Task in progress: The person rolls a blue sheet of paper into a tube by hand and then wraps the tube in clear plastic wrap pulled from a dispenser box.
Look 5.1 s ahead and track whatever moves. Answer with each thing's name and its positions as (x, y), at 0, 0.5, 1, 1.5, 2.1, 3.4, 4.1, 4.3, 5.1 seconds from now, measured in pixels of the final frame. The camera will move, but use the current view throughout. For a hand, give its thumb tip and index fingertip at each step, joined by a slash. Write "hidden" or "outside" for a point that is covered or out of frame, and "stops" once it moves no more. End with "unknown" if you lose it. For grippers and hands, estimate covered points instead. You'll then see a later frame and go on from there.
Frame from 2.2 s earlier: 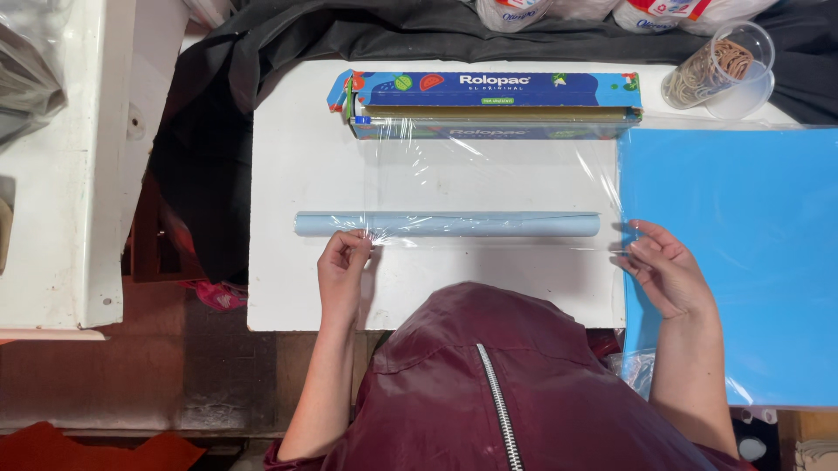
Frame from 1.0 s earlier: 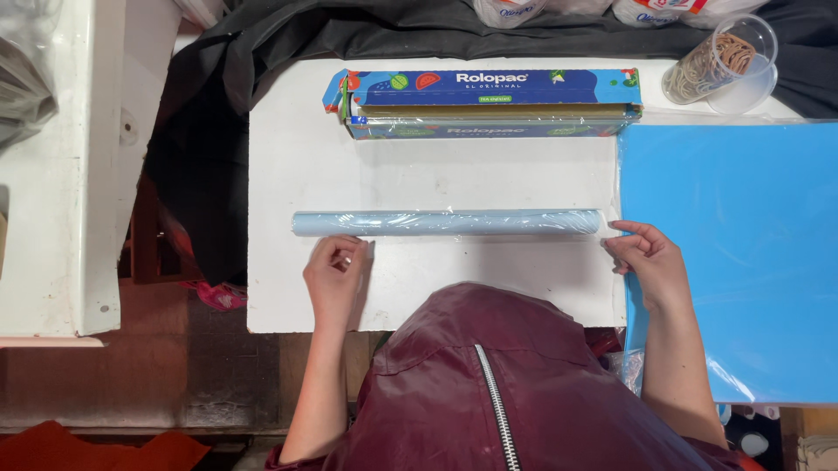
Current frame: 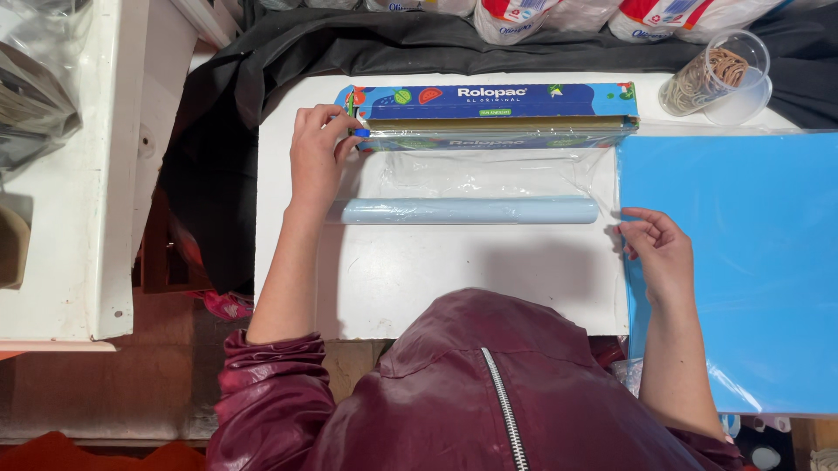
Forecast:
left hand: (355, 133)/(359, 126) (355, 131)/(354, 127) (388, 171)/(369, 177) (383, 176)/(381, 180) (372, 215)/(369, 216) (374, 227)/(371, 236) (389, 219)/(398, 208) (441, 223)/(449, 209) (388, 230)/(373, 203)
right hand: (624, 225)/(625, 212) (624, 226)/(623, 214) (611, 186)/(618, 173) (589, 191)/(592, 192) (616, 215)/(624, 197) (609, 218)/(612, 218) (616, 212)/(614, 197) (545, 222)/(548, 211) (575, 224)/(583, 206)

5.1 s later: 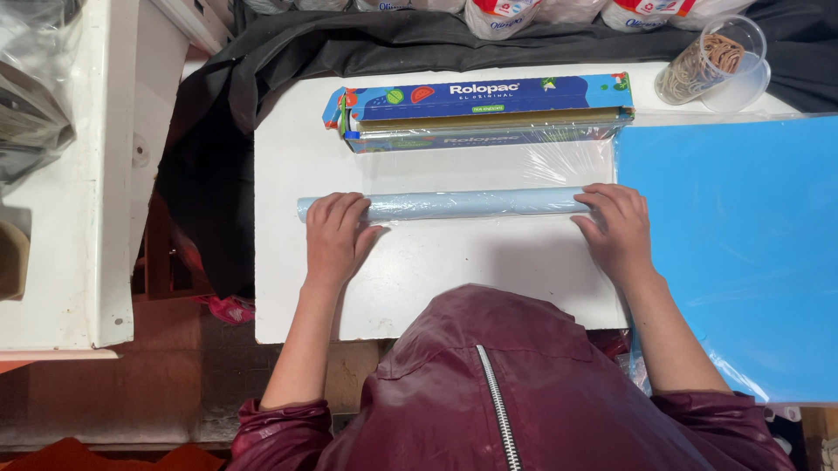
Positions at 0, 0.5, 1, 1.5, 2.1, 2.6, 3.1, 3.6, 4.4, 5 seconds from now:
light blue rolled paper tube: (448, 204) (443, 202) (443, 202) (443, 202) (443, 202) (443, 202) (447, 202) (446, 200) (435, 221) (435, 204)
sheet of clear plastic wrap: (487, 178) (481, 174) (481, 173) (486, 173) (479, 170) (483, 172) (480, 174) (479, 176) (487, 210) (469, 217)
left hand: (384, 226)/(368, 200) (369, 189)/(353, 174) (366, 154)/(358, 155) (361, 148)/(358, 154) (359, 148)/(355, 152) (358, 148)/(356, 154) (411, 196)/(402, 179) (427, 210)/(433, 187) (423, 236)/(433, 202) (407, 205)/(418, 196)
right hand: (572, 214)/(579, 196) (499, 167)/(505, 148) (349, 141)/(349, 131) (367, 131)/(365, 130) (506, 125)/(503, 123) (627, 118)/(629, 116) (568, 191)/(574, 176) (536, 207)/(538, 182) (576, 226)/(572, 189) (566, 228)/(556, 234)

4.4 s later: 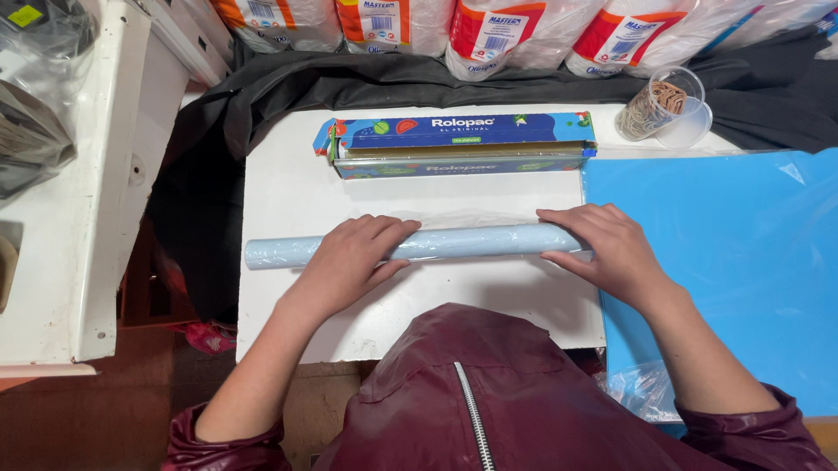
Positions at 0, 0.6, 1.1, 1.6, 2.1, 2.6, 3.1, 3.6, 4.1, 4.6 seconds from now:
light blue rolled paper tube: (416, 245) (416, 230) (409, 247) (408, 247) (416, 244) (413, 238) (415, 230) (407, 235) stops
sheet of clear plastic wrap: (465, 235) (449, 244) (449, 259) (436, 261) (441, 256) (435, 247) (436, 242) stops
left hand: (405, 260)/(414, 228) (390, 231)/(401, 222) (396, 252)/(403, 236) (516, 251)/(524, 224) (545, 261)/(534, 256) (500, 253)/(494, 248) (485, 261)/(482, 225) (468, 239)/(463, 237) (440, 247)/(441, 222) (381, 233)/(376, 233)
right hand: (546, 250)/(541, 217) (539, 255)/(530, 260) (549, 264)/(541, 273) (544, 274)/(538, 283) (555, 270)/(550, 275) (525, 284)/(547, 269) (505, 240)/(514, 239) (499, 234)/(508, 238) (501, 228)/(510, 235) (501, 225)/(511, 232)

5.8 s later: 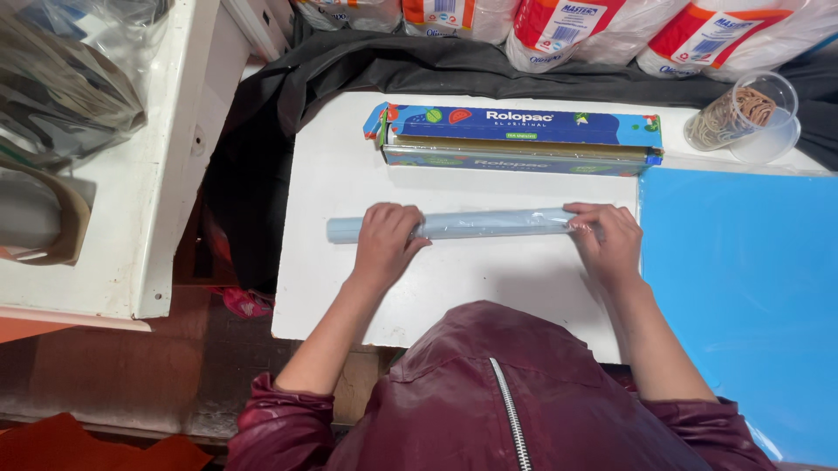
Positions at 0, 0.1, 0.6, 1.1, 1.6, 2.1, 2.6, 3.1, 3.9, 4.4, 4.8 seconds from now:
light blue rolled paper tube: (465, 224) (466, 232) (467, 240) (465, 243) (460, 238) (462, 236) (462, 236) (462, 237) (452, 231) stops
left hand: (429, 242)/(421, 222) (431, 249)/(421, 243) (416, 235)/(411, 239) (412, 230)/(408, 233) (500, 260)/(519, 235) (492, 245)/(513, 224) (492, 245)/(513, 225) (492, 246)/(514, 226) (482, 243)/(503, 221) stops
right hand: (567, 220)/(573, 223) (571, 233)/(575, 239) (568, 232)/(575, 233) (569, 230)/(577, 231) (566, 224)/(572, 223) (612, 243)/(627, 224) (610, 243)/(619, 246) (616, 222)/(625, 228) (606, 242)/(608, 243) (602, 244)/(613, 239) (605, 240)/(617, 237)

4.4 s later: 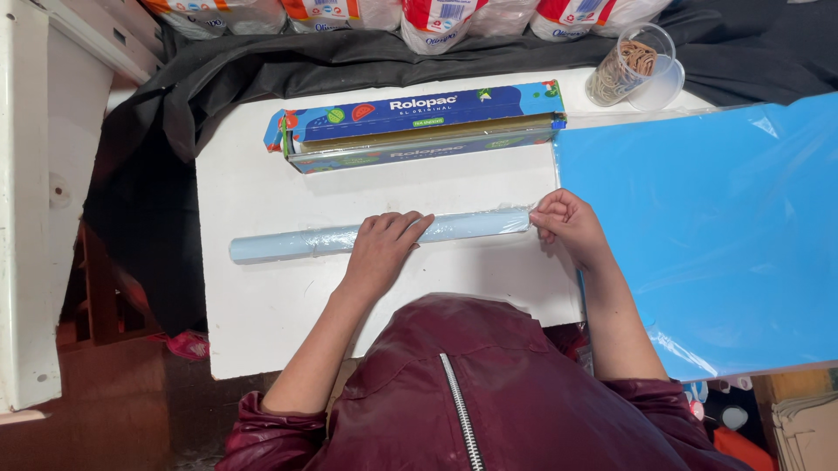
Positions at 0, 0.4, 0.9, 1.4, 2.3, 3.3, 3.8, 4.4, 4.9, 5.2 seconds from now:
light blue rolled paper tube: (381, 234) (381, 235) (382, 234) (382, 236) (382, 236) (383, 227) (392, 224) (380, 229) (408, 239) (435, 243)
sheet of clear plastic wrap: (415, 230) (415, 231) (416, 230) (416, 233) (416, 233) (417, 222) (426, 218) (413, 229) (443, 241) (468, 243)
left hand: (415, 243)/(431, 217) (415, 243)/(431, 217) (415, 243)/(431, 217) (415, 245)/(431, 220) (416, 246)/(431, 221) (414, 237)/(425, 208) (413, 231)/(425, 201) (438, 242)/(455, 214) (449, 231)/(455, 232) (391, 251)/(400, 238)
right hand: (532, 217)/(541, 210) (534, 214)/(544, 208) (536, 226)/(547, 216) (530, 228)/(539, 222) (530, 216)/(528, 214) (545, 223)/(549, 194) (537, 214)/(533, 214) (473, 263)/(486, 191) (474, 256)/(495, 245) (497, 256)/(511, 241)

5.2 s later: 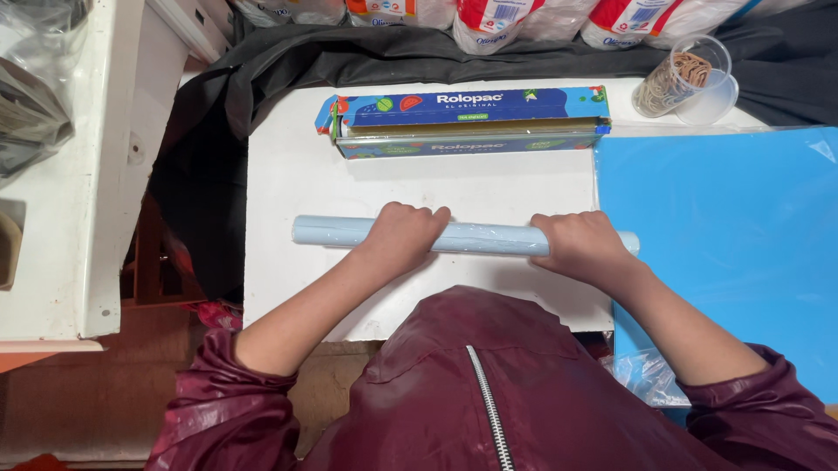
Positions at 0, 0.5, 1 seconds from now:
sheet of clear plastic wrap: (498, 239) (500, 231) (495, 213)
left hand: (422, 241)/(431, 228) (397, 248)/(405, 226) (383, 274)/(381, 260)
right hand: (526, 255)/(541, 242) (563, 241)/(574, 227) (644, 223)/(643, 193)

